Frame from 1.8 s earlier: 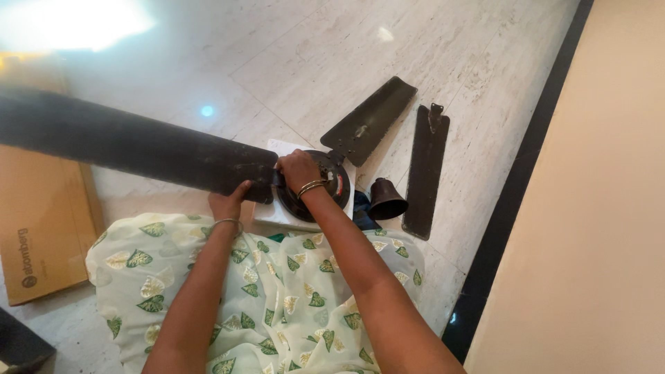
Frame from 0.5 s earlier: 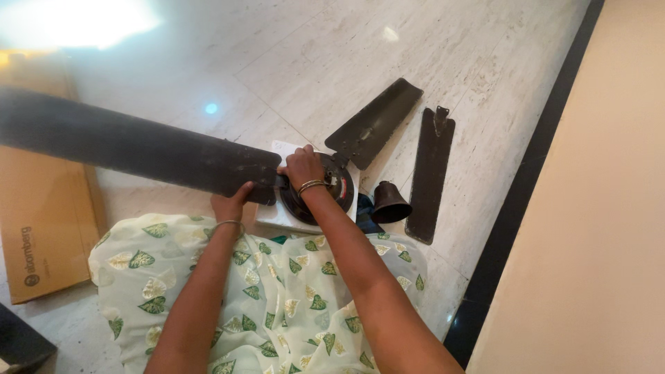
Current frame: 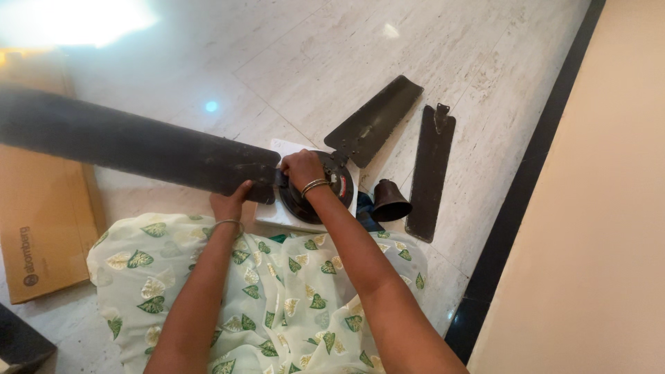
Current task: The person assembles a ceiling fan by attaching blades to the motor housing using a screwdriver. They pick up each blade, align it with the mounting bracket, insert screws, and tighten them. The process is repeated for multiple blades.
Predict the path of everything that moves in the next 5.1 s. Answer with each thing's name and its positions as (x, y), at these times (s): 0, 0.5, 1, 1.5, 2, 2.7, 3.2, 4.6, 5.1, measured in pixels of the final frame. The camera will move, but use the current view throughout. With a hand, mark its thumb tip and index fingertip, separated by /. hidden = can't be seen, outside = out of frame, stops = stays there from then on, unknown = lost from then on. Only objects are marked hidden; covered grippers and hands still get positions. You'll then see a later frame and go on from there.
right hand: (284, 168)/(283, 169) (279, 169)/(286, 166) (282, 169)/(289, 167) (283, 173)/(289, 168) (286, 172)/(287, 168) (297, 144)/(296, 139) (290, 154)/(288, 150) (285, 164)/(283, 165) (286, 166)/(287, 166)

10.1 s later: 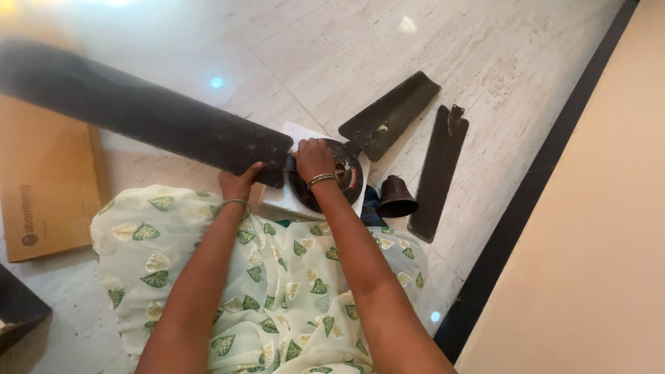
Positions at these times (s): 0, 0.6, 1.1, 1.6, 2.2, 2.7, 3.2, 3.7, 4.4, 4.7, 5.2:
long dark fan blade: (144, 112) (141, 133) (137, 134) (145, 140) (139, 139) (144, 128) (148, 127) (138, 122) (150, 119) stops
small metal screw: hidden hidden hidden hidden (259, 114) (312, 142) hidden hidden hidden hidden hidden
left hand: (262, 164)/(249, 161) (270, 176)/(258, 178) (266, 174)/(259, 181) (268, 177)/(261, 184) (269, 178)/(260, 184) (265, 169)/(252, 165) (264, 168)/(249, 163) (264, 169)/(250, 164) (260, 165)/(248, 159) stops
right hand: (293, 154)/(302, 149) (264, 129)/(270, 136) (221, 146)/(220, 149) (249, 109)/(242, 109) (261, 113)/(260, 111) (314, 142)/(314, 138) (321, 158)/(317, 152) (295, 161)/(296, 157) (301, 165)/(299, 170) (291, 168)/(292, 170) (290, 164)/(289, 164)

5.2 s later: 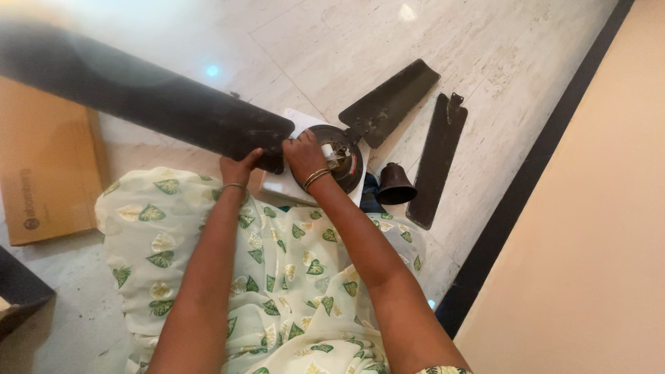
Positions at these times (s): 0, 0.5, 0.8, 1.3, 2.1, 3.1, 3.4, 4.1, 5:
long dark fan blade: (146, 97) (146, 106) (143, 102) (144, 100) (144, 102) (149, 108) stops
green-handled screwdriver: (284, 209) (284, 209) (284, 209) (284, 209) (284, 209) (284, 209) (290, 205) (306, 195) (324, 156)
right hand: (290, 148)/(290, 149) (292, 150)/(295, 149) (288, 154)/(299, 146) (291, 153)/(298, 147) (289, 150)/(298, 146) (295, 210)/(293, 205) (279, 217)/(266, 207) (304, 198)/(306, 189) (334, 159)/(331, 154)

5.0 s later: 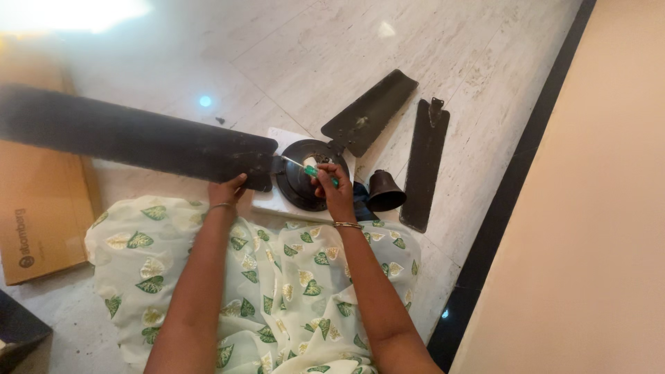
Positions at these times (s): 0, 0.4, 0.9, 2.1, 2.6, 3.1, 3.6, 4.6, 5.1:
green-handled screwdriver: (311, 170) (317, 145) (316, 148) (300, 152) (294, 152) hidden hidden hidden hidden
right hand: (320, 173)/(317, 168) (321, 152)/(319, 142) (318, 150)/(318, 140) (301, 154)/(303, 147) (291, 145)/(301, 145) (286, 140)/(288, 137) (278, 147)/(276, 139) (276, 143)/(283, 130) (280, 140)/(291, 127)

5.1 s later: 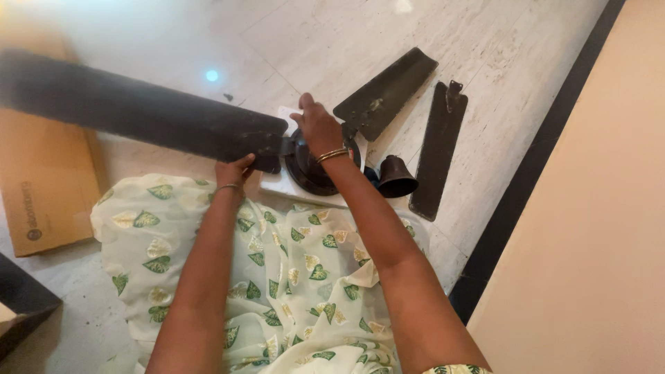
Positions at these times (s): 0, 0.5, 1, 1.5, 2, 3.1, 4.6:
green-handled screwdriver: hidden (312, 130) (301, 133) (290, 131) (292, 128) hidden hidden
right hand: (290, 117)/(302, 104) (305, 134)/(309, 117) (301, 138)/(299, 125) (289, 137)/(289, 122) (290, 131)/(297, 120) (277, 128)/(281, 115) (297, 139)/(289, 119)

